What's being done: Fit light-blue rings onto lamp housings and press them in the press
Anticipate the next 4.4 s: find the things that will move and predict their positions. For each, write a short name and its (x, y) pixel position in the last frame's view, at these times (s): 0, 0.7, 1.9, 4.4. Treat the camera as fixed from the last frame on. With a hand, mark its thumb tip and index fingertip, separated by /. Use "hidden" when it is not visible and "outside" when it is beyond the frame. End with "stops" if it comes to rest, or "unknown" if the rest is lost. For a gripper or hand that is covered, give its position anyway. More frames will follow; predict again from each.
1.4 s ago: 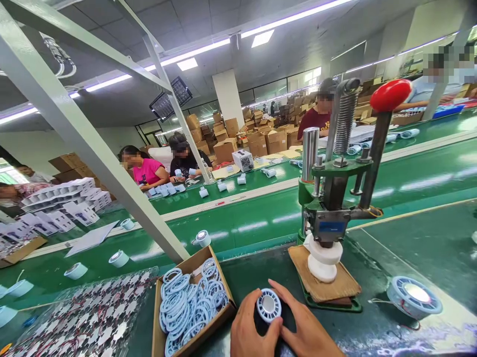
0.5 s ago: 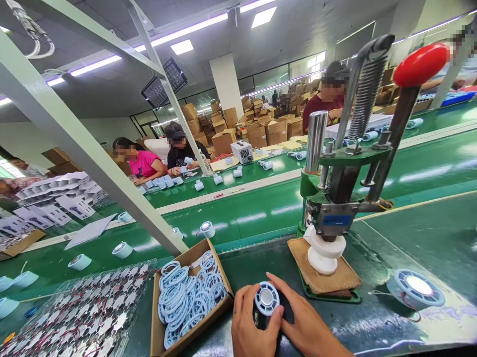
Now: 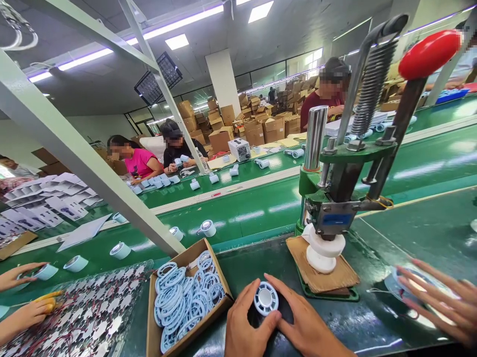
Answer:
light-blue lamp housing: (265, 301) (265, 301) (264, 299) (319, 259)
press lever with red knob: (429, 55) (429, 55) (429, 55) outside
left hand: (270, 315)/(258, 282) (269, 314)/(257, 284) (268, 311)/(257, 283) (323, 269)/(303, 238)
right hand: (274, 315)/(265, 279) (270, 314)/(265, 280) (272, 313)/(263, 279) outside/(430, 37)

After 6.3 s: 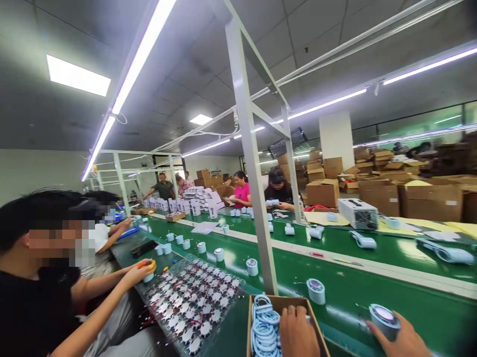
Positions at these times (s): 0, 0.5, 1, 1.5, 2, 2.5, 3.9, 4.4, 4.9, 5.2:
light-blue spoked ring: hidden (320, 329) outside outside outside outside hidden hidden hidden outside
left hand: (300, 325)/(306, 315) (322, 335)/(316, 315) outside outside outside outside outside unknown

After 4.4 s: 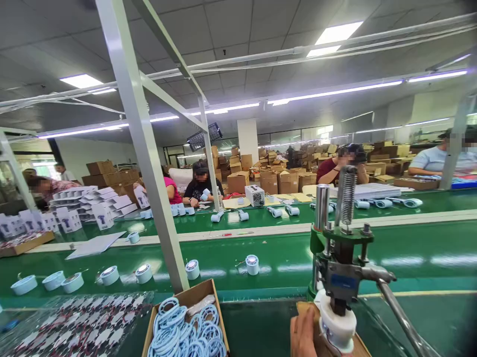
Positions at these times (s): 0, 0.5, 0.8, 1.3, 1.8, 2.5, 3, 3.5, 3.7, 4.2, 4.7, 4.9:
light-blue lamp housing: (335, 337) (334, 337) outside hidden hidden hidden hidden hidden hidden hidden hidden hidden
light-blue lamp housing: (252, 264) (252, 264) (252, 264) (252, 264) (252, 264) (266, 268) (274, 349) outside outside outside outside (298, 348)
light-blue spoked ring: hidden hidden hidden hidden hidden (207, 319) (234, 341) outside outside outside outside (300, 342)
press lever with red knob: (393, 182) (403, 184) (381, 175) (380, 186) (379, 182) stops

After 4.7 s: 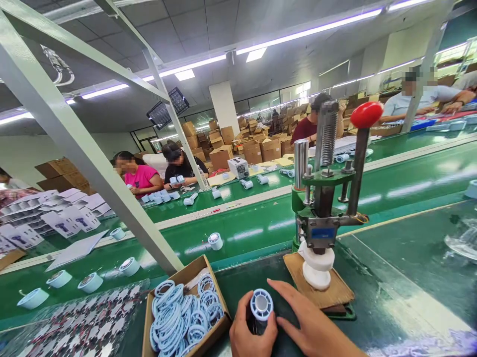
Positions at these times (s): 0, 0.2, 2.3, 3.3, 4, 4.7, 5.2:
light-blue lamp housing: (261, 308) (283, 291) (315, 273) (366, 316) hidden hidden hidden
light-blue spoked ring: (261, 303) (285, 286) (315, 267) (368, 312) hidden hidden hidden
light-blue lamp housing: (215, 241) (215, 241) (215, 241) (215, 241) (215, 241) (237, 245) (264, 288)
light-blue spoked ring: hidden hidden hidden hidden hidden (191, 292) (227, 313)
press lever with red knob: (367, 115) (367, 115) (393, 113) (366, 114) stops
left hand: (266, 312)/(252, 295) (291, 298)/(277, 277) (319, 284)/(299, 259) (376, 343)/(359, 300) (203, 293)/(202, 277) (196, 285)/(202, 280) unknown
right hand: (282, 319)/(268, 285) (327, 258)/(312, 243) (393, 102)/(368, 124) (359, 103)/(347, 115) unknown

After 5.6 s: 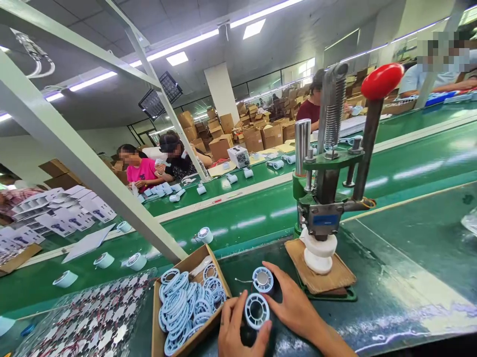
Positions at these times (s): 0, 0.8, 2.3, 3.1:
light-blue spoked ring: (256, 310) (261, 283) (261, 283) (270, 281)
left hand: (262, 317)/(246, 293) (267, 286)/(255, 278) (267, 290)/(253, 273) (277, 287)/(261, 270)
right hand: (270, 294)/(264, 265) (271, 296)/(261, 272) (270, 295)/(260, 270) (296, 291)/(276, 264)

